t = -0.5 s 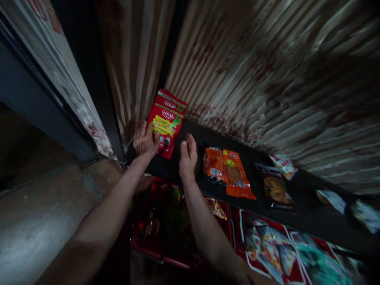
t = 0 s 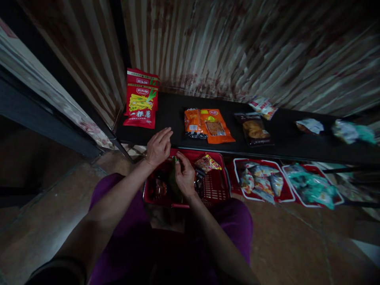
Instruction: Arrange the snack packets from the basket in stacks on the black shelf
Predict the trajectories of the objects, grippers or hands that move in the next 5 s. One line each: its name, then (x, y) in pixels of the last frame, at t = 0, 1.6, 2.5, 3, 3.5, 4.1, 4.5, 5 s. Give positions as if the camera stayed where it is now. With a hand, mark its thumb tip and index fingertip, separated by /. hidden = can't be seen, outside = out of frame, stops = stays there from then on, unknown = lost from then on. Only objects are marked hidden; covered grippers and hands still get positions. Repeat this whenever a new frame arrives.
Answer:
red snack packet with yellow sticks: hidden hidden (181, 190) (183, 189) (187, 190) (192, 195) (181, 181) (188, 195)
green snack packet: hidden (166, 186) (159, 167) (159, 167) (159, 167) (159, 167) hidden hidden
left hand: (167, 141)/(173, 133) (171, 192)/(172, 185) (172, 194)/(171, 192) (171, 189)/(171, 188) (176, 192)/(178, 186) (194, 213)/(186, 184) (177, 176)/(177, 176) (184, 176)/(182, 175)
right hand: (177, 162)/(175, 154) (186, 191)/(185, 190) (192, 190)/(193, 193) (194, 192)/(195, 195) (187, 201)/(187, 200) (185, 205)/(182, 203) (184, 209)/(180, 204) (213, 190)/(211, 180)

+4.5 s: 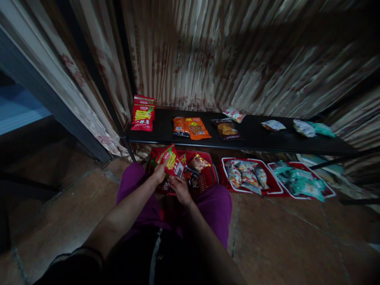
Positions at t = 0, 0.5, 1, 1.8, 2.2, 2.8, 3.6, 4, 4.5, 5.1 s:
red snack packet with yellow sticks: (171, 162) (175, 170) (179, 167) (182, 162) (180, 162) (176, 153) stops
left hand: (168, 159)/(169, 161) (172, 156)/(171, 158) (176, 153)/(178, 155) (173, 158)/(175, 159) (171, 156)/(172, 156) (167, 147)/(167, 148) (169, 154)/(170, 155) (167, 154)/(168, 155) (168, 156)/(169, 157) (171, 157)/(173, 159)
right hand: (172, 178)/(170, 178) (190, 162)/(191, 159) (194, 154)/(193, 157) (195, 146)/(194, 149) (194, 148)/(192, 151) (188, 158)/(188, 158) (188, 160)/(187, 160) (188, 162)/(187, 161) (190, 164)/(192, 159) (185, 168)/(184, 160)

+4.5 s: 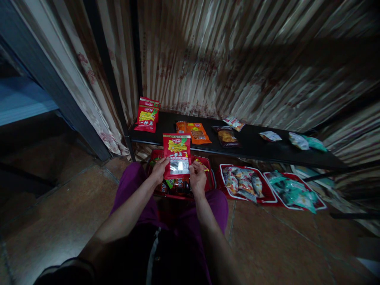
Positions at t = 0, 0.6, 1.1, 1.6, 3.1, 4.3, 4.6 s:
red snack packet with yellow sticks: (177, 155) (177, 154) (180, 152) (183, 159) (179, 161) (179, 178) (173, 169)
left hand: (171, 157)/(171, 158) (174, 158)/(175, 161) (181, 162)/(183, 161) (169, 154)/(169, 156) (172, 161)/(173, 160) (172, 172)/(173, 172) (166, 165)/(167, 165)
right hand: (191, 166)/(193, 162) (186, 170)/(185, 162) (175, 173)/(183, 160) (193, 174)/(196, 170) (188, 177)/(191, 172) (197, 159)/(198, 161) (188, 166)/(189, 164)

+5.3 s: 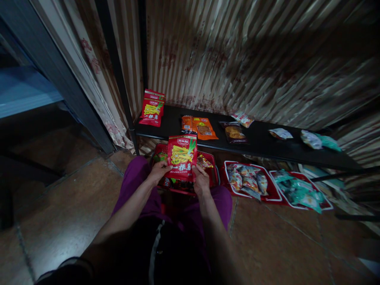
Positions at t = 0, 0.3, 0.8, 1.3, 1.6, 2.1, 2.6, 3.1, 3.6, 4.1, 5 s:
red snack packet with yellow sticks: (182, 157) (181, 158) (179, 154) (179, 154) (178, 153) (176, 154) (173, 150) (168, 131) (156, 112) (153, 113) (151, 113)
left hand: (174, 167)/(168, 169) (170, 164)/(167, 165) (167, 161)/(167, 163) (166, 160)/(165, 161) (165, 160)/(164, 162) (164, 158)/(163, 161) (161, 154)/(161, 158) (157, 132)/(158, 135) (148, 117)/(149, 116) (145, 117)/(144, 111) (157, 126)/(157, 115)
right hand: (193, 166)/(194, 164) (192, 166)/(193, 163) (189, 167)/(192, 163) (186, 170)/(188, 164) (184, 169)/(187, 163) (182, 167)/(184, 162) (179, 164)/(181, 159) (173, 143)/(175, 140) (162, 122)/(164, 121) (158, 123)/(158, 122) (157, 106)/(155, 103)

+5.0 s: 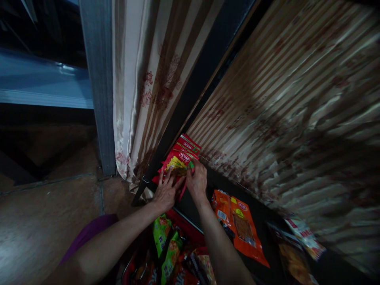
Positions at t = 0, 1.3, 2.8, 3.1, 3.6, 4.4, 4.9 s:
left hand: (178, 191)/(185, 177) (180, 190)/(182, 174) (175, 185)/(179, 172) (176, 179)/(179, 168) (178, 174)/(181, 164) stops
right hand: (190, 167)/(189, 159) (182, 148)/(182, 148) (185, 182)/(192, 173) (182, 180)/(187, 171) stops

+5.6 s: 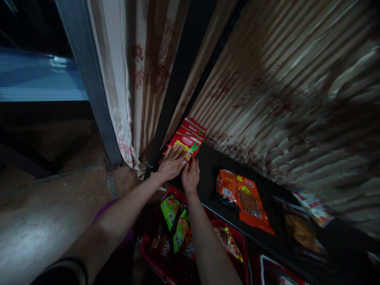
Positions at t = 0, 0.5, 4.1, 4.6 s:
red snack packet with yellow sticks: (182, 150) (182, 152) (185, 158) (185, 158)
green snack packet: (170, 211) (170, 211) hidden (179, 221)
green snack packet: (180, 232) (180, 232) (194, 239) (192, 236)
right hand: (188, 164)/(193, 158) (192, 166)/(197, 159) (187, 264)/(183, 260) unknown

